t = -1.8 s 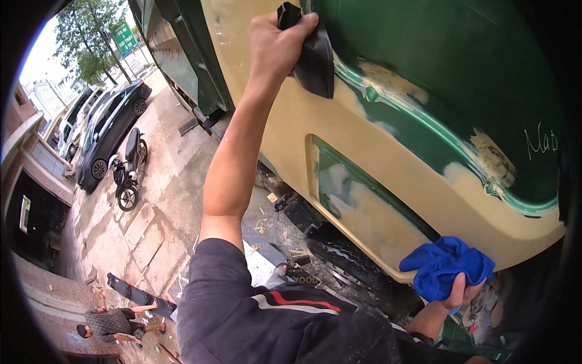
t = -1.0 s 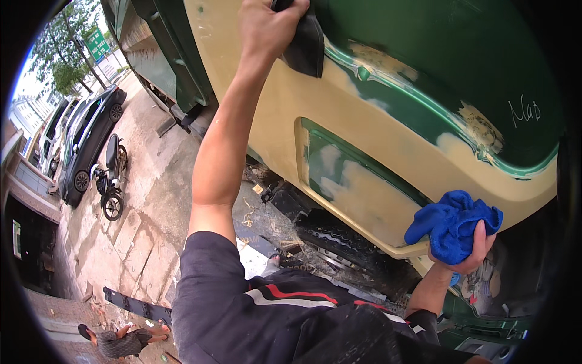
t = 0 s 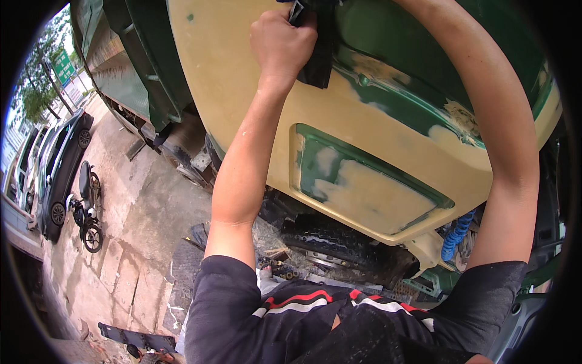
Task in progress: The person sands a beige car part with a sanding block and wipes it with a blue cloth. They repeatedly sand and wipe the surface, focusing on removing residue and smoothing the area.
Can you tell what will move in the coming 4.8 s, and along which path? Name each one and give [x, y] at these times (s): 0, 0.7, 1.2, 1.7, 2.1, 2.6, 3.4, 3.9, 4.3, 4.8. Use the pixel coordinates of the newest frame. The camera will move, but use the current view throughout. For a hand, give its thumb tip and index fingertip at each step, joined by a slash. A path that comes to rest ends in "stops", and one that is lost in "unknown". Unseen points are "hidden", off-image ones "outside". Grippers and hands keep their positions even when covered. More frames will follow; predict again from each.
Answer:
black sandpaper sheet: [317, 55] [318, 72] [313, 51] [297, 57] [294, 55] [291, 60] [285, 59] [276, 72] [281, 63] [282, 66]
blue cloth: hidden [301, 18] [464, 166] [427, 231] [415, 235] [414, 238] [427, 210] [428, 209] [428, 211] [424, 214]
left hand: [313, 14]/[297, 27] [309, 35]/[298, 52] [309, 13]/[299, 25] [294, 14]/[288, 25] [290, 14]/[283, 23] [290, 13]/[281, 26] [285, 22]/[276, 31] [286, 38]/[280, 40] [294, 26]/[278, 38] [295, 26]/[275, 37]
right hand: outside outside [456, 156]/[476, 155] [420, 232]/[436, 227] [407, 236]/[421, 230] [406, 236]/[419, 230] [408, 221]/[429, 218] [408, 216]/[428, 222] [410, 216]/[433, 218] [417, 231]/[435, 207]

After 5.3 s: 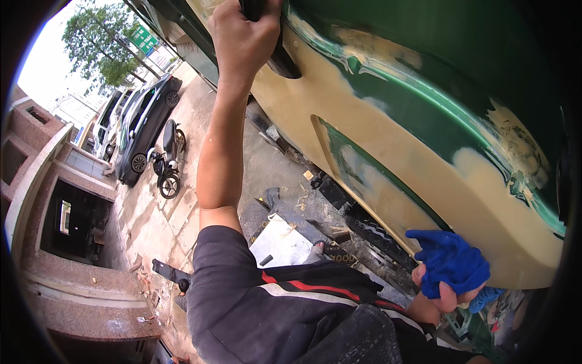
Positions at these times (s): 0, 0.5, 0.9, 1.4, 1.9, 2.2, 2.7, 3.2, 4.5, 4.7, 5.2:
black sandpaper sheet: [280, 53] [281, 64] [280, 62] [277, 57] [272, 51] [271, 42] [239, 20] [261, 37] [319, 182] [331, 231] [300, 213]
blue cloth: [449, 260] [450, 261] [450, 259] [452, 258] [452, 257] [454, 257] [452, 259] [449, 258] [435, 250] [377, 217] [311, 193]
left hand: outside/[265, 6] outside/[262, 8] outside/[261, 10] [280, 2]/[266, 13] outside/[265, 4] [287, 7]/[274, 8] outside [282, 1]/[270, 1] [312, 149]/[314, 139] [314, 203]/[335, 194] [288, 181]/[313, 181]
right hand: [453, 270]/[436, 232] [444, 279]/[445, 237] [437, 279]/[442, 241] [438, 276]/[449, 247] [438, 268]/[467, 262] [436, 269]/[466, 269] [437, 260]/[452, 277] [435, 258]/[453, 276] [413, 246]/[437, 246] [366, 215]/[382, 207] [286, 200]/[310, 173]

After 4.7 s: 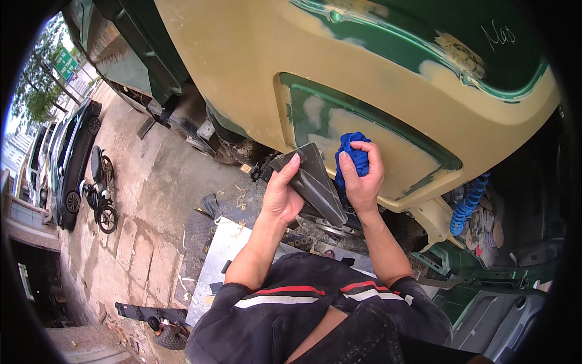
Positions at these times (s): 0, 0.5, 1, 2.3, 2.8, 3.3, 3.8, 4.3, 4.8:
black sandpaper sheet: [312, 182] [266, 184] [275, 140] [296, 16] [289, 26] [280, 24] [283, 31] [280, 33] [277, 22]
blue cloth: [353, 157] [274, 161] [267, 126] [213, 33] [220, 30] [226, 45] [227, 52] [232, 54] [229, 58]
left hand: [291, 157]/[305, 147] [248, 154]/[271, 150] [243, 128]/[282, 130] [223, 37]/[216, 32] [237, 44]/[223, 29] [251, 69]/[232, 46] [258, 81]/[241, 49] [251, 74]/[241, 56] [250, 74]/[236, 57]
right hand: [343, 156]/[354, 147] [257, 165]/[276, 133] [280, 170]/[279, 126] [316, 72]/[303, 2] [318, 88]/[306, 11] [305, 69]/outside [301, 81]/outside [287, 66]/[295, 4] [285, 49]/[289, 1]

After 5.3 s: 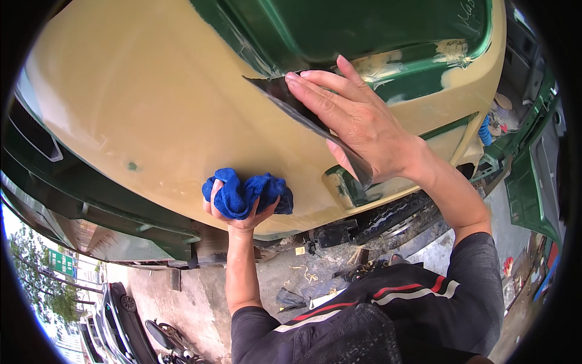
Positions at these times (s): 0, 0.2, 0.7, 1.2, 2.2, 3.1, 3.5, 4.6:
black sandpaper sheet: [305, 116] [297, 130] [309, 129] [302, 122] [329, 128] [283, 141] [255, 143] [280, 115]
blue cloth: [246, 192] [246, 190] [247, 194] [249, 193] [252, 191] [139, 75] [265, 51] hidden
left hand: [273, 190]/[260, 192] [273, 190]/[262, 191] [272, 190]/[260, 189] [274, 190]/[263, 190] [278, 192]/[266, 185] [169, 44]/[118, 40] outside [229, 2]/outside
right hand: [334, 156]/[309, 91] [338, 153]/[311, 94] [340, 139]/[319, 96] [347, 126]/[310, 95] [349, 143]/[305, 105] [326, 128]/[292, 103] [303, 138]/[272, 109] [306, 123]/[302, 106]

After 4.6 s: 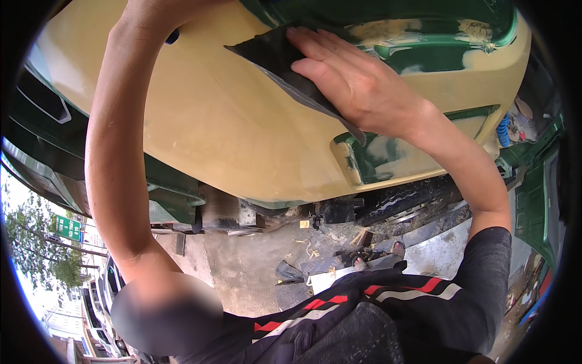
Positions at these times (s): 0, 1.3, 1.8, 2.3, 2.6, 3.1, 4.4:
black sandpaper sheet: [284, 73] [302, 82] [313, 87] [293, 71] [245, 53] [264, 79] [391, 49]
blue cloth: hidden [152, 123] [222, 201] [263, 221] [275, 223] [264, 248] [309, 224]
left hand: outside [165, 103]/[138, 108] [226, 198]/[211, 197] [256, 215]/[245, 210] [269, 218]/[257, 212] [263, 242]/[251, 236] [312, 225]/[298, 210]
right hand: [311, 83]/[308, 65] [316, 86]/[306, 65] [346, 89]/[337, 72] [318, 91]/[311, 69] [265, 76]/[266, 51] [275, 84]/[281, 67] [421, 52]/[423, 16]

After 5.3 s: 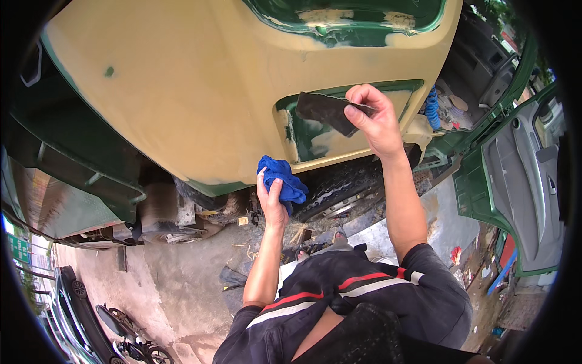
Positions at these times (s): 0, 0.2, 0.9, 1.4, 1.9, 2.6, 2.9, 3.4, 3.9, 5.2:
black sandpaper sheet: [329, 112] [349, 196] [381, 169] [365, 189] [324, 222] [288, 209] [249, 88] outside outside outside
blue cloth: [282, 180] [314, 170] [369, 141] [340, 162] [303, 178] [215, 15] [309, 39] [401, 41] stops
left hand: [279, 179]/[271, 164] [304, 166]/[307, 151] [376, 157]/[361, 140] [352, 179]/[353, 172] [304, 223]/[291, 197] [275, 204]/[261, 201] [248, 48]/[247, 53] outside outside outside
right hand: [341, 110]/[352, 107] [349, 176]/[358, 170] [388, 142]/[383, 147] [358, 151]/[337, 167] [307, 168]/[294, 159] [235, 29]/[219, 6] [324, 36]/[320, 15] [407, 43]/[415, 29] stops

